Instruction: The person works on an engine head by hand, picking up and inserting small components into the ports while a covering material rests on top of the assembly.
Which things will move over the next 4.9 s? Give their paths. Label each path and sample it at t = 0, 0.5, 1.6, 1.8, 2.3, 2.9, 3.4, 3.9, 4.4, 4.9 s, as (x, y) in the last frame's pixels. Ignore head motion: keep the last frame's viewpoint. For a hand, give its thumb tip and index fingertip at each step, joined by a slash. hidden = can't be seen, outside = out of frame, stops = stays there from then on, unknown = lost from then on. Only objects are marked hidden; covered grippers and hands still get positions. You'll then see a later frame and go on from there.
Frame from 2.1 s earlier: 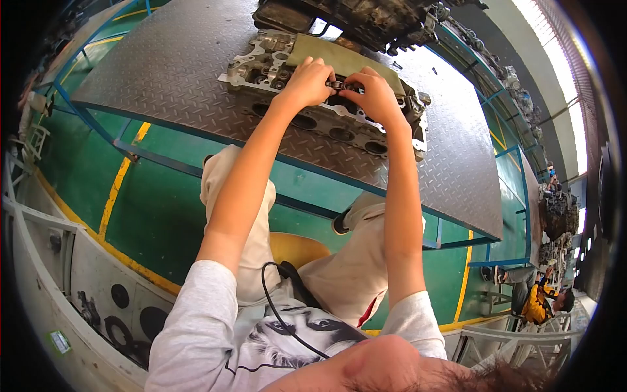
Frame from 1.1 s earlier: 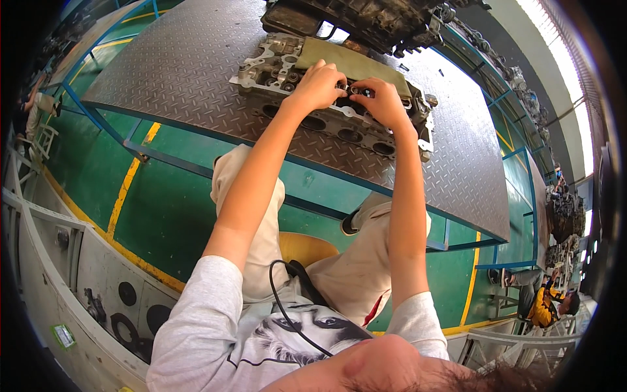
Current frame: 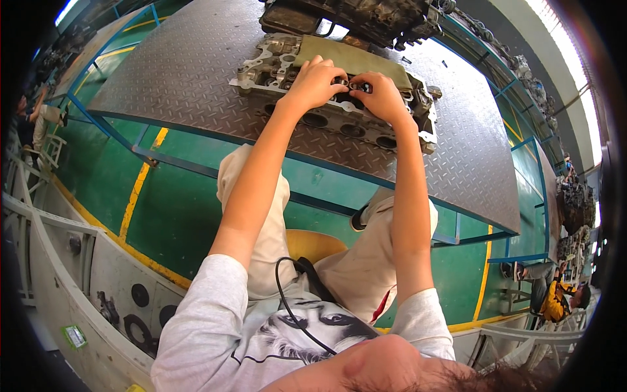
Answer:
small metal rocker arm: (342, 82) hidden hidden hidden (376, 87) stops
small metal rocker arm: (362, 87) hidden hidden hidden (378, 101) hidden hidden hidden hidden hidden
left hand: (345, 88)/(343, 78) (351, 89)/(349, 80) (351, 96)/(347, 89) (352, 101)/(348, 95) (369, 93)/(370, 85) (365, 115)/(370, 106) (369, 111)/(369, 112) (385, 107)/(379, 98) (384, 104)/(380, 90) (387, 107)/(379, 93)
right hand: (355, 93)/(354, 84) (354, 92)/(357, 81) (402, 117)/(398, 104) (399, 114)/(396, 106) (392, 113)/(394, 107) (392, 105)/(395, 98) (397, 104)/(400, 96) (399, 102)/(403, 96) (404, 107)/(404, 98) (406, 108)/(410, 99)

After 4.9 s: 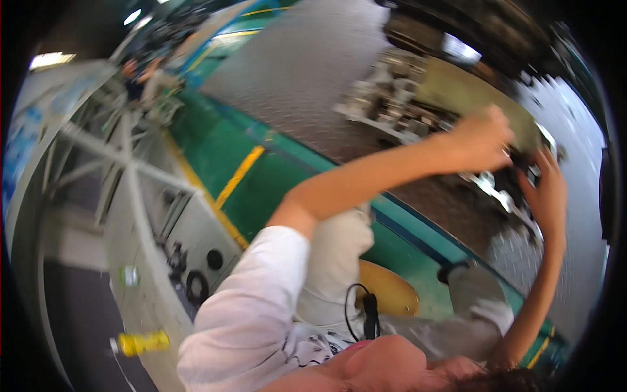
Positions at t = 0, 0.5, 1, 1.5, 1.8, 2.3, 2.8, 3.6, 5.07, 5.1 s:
left hand: (504, 164)/(499, 143) (492, 145)/(486, 130) (477, 127)/(493, 125) (450, 134)/(453, 128) (444, 140)/(450, 127) (450, 137)/(455, 124) (454, 125)/(447, 113) (453, 107)/(436, 103) (418, 120)/(411, 109) (417, 121)/(410, 111)
right hand: (525, 172)/(531, 161) (526, 171)/(536, 173) (538, 175)/(533, 162) (492, 157)/(497, 147) (472, 148)/(473, 139) (463, 152)/(468, 137) (459, 152)/(467, 136) (476, 121)/(479, 119) (532, 154)/(536, 151) (532, 154)/(535, 151)

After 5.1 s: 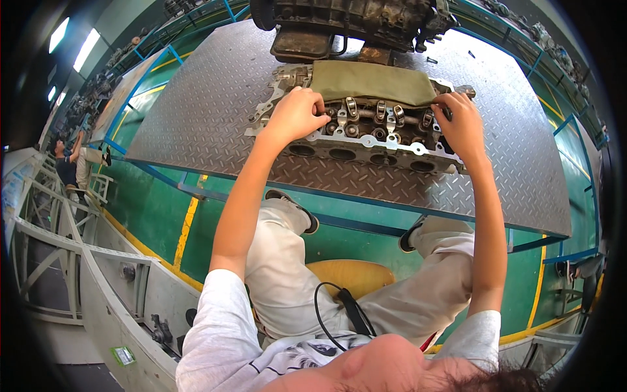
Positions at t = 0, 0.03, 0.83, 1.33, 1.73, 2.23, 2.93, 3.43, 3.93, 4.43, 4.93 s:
left hand: (327, 119)/(318, 112) (327, 120)/(318, 114) (328, 120)/(326, 108) (328, 118)/(326, 105) (328, 110)/(326, 92) (338, 106)/(343, 90) (336, 101)/(337, 95) (331, 100)/(328, 92) (322, 109)/(326, 92) (318, 93)/(318, 84) (321, 70)/(323, 61)
right hand: (438, 107)/(441, 103) (437, 107)/(440, 103) (450, 102)/(451, 98) (461, 105)/(461, 101) (463, 111)/(463, 106) (448, 115)/(448, 109) (398, 107)/(399, 106) (400, 104)/(406, 107) (426, 94)/(428, 92) (425, 102)/(425, 100) (418, 80)/(424, 72)

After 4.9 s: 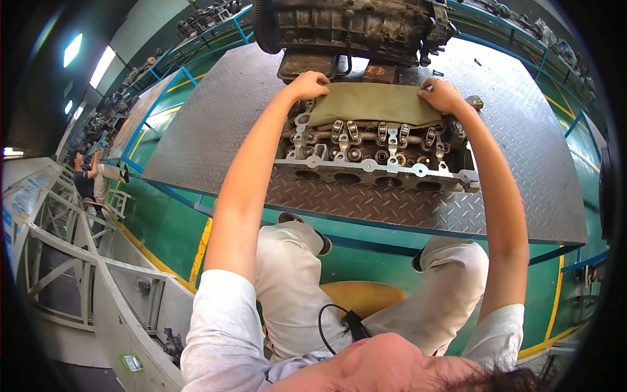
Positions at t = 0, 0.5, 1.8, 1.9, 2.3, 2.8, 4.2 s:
olive green folded cloth: (374, 103) (377, 101) (355, 15) (369, 6) (382, 62) (374, 97) (395, 99)
left hand: (326, 91)/(328, 82) (341, 80)/(338, 83) (293, 4)/outside outside (311, 25)/(302, 17) (346, 124)/(324, 122) (357, 112)/(356, 97)
right hand: (422, 94)/(428, 85) (417, 87)/(424, 88) outside outside (438, 23)/(437, 19) (398, 112)/(402, 112) (421, 113)/(425, 113)

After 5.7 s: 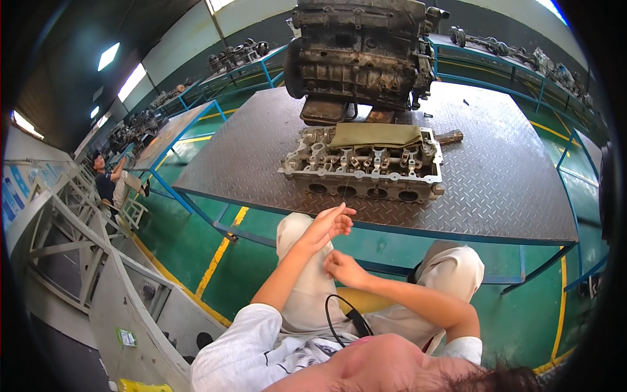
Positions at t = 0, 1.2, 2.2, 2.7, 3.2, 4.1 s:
left hand: (343, 205)/(353, 215) (333, 198)/(328, 202) (348, 184)/(346, 191) (349, 182)/(347, 189) (349, 183)/(346, 189) (356, 196)/(351, 203)
right hand: (325, 264)/(326, 266) (398, 196)/(402, 196) (394, 197)/(398, 198) (396, 191)/(400, 196) (396, 191)/(399, 197) (390, 203)/(395, 205)

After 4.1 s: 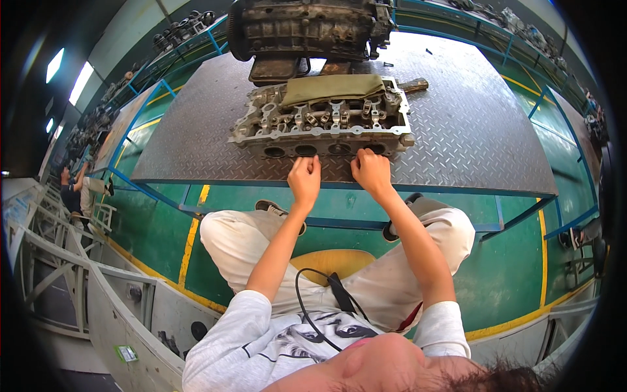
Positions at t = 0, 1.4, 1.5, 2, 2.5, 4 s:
right hand: (355, 160)/(362, 161) (322, 158)/(327, 161) (321, 156)/(326, 159) (328, 149)/(332, 150) (348, 148)/(351, 149) (333, 151)/(334, 148)

